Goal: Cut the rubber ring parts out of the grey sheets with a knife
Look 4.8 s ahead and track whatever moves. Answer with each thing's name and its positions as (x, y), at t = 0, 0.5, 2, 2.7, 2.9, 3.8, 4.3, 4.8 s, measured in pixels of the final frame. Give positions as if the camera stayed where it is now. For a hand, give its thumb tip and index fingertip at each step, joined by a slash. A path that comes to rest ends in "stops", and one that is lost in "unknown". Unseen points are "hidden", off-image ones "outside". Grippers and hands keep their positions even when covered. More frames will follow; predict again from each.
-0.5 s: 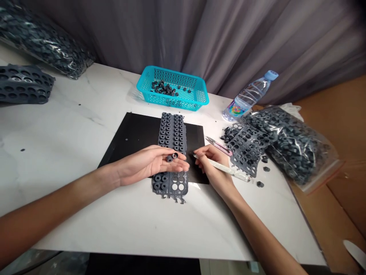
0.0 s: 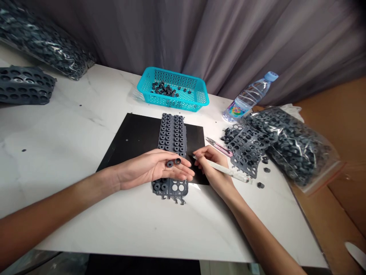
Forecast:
white craft knife: (221, 168) (220, 168) (221, 169) (215, 165) (216, 167) (215, 169) (215, 172) (222, 167)
grey rubber sheet with rings: (172, 156) (172, 156) (172, 156) (172, 158) (170, 163) (170, 163) (169, 162) (172, 164)
small dark rubber ring: hidden hidden hidden hidden hidden (182, 161) (183, 163) (174, 123)
left hand: (181, 155)/(193, 166) (180, 152)/(193, 164) (175, 81)/(180, 77) (181, 161)/(186, 156) (179, 166)/(183, 161) (179, 157)/(183, 159) (181, 163)/(181, 168) (171, 125)/(171, 126)
right hand: (196, 153)/(195, 155) (196, 154)/(196, 156) (197, 154)/(195, 158) (193, 159)/(192, 160) (193, 161)/(192, 162) (191, 164)/(189, 164) (189, 165)/(189, 167) (194, 159)/(194, 161)

